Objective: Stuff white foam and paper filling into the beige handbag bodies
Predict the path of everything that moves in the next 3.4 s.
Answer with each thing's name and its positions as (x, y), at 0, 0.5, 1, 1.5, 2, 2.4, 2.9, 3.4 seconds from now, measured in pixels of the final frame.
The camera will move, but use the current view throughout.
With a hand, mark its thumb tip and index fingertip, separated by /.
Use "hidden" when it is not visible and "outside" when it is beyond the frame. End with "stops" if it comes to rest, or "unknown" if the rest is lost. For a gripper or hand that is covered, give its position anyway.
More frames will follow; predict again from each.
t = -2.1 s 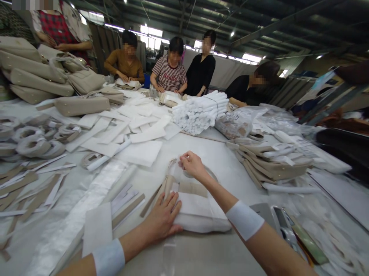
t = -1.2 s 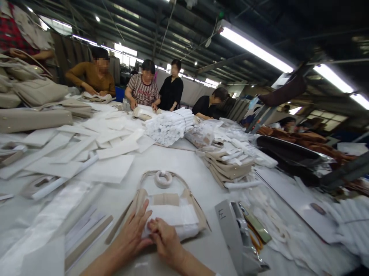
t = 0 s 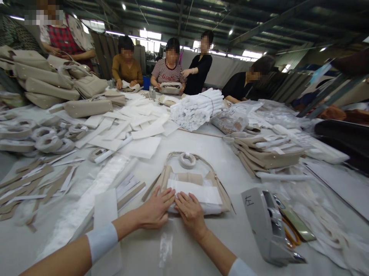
clear plastic wrapping strip: (167, 234) (166, 237) (165, 231) (166, 246) (166, 240) (174, 194) (174, 187) (174, 186)
left hand: (169, 209)/(180, 197) (173, 208)/(179, 200) (172, 208)/(178, 201) (171, 209)/(178, 202) (170, 208)/(178, 201) (173, 204)/(173, 197) (170, 192)/(174, 184) (174, 197)/(177, 190)
right hand: (178, 205)/(174, 200) (180, 232)/(173, 225) (174, 237)/(168, 238) (174, 238)/(163, 237) (178, 237)/(165, 234) (176, 186)/(175, 191) (176, 178)/(177, 181) (176, 177)/(177, 173)

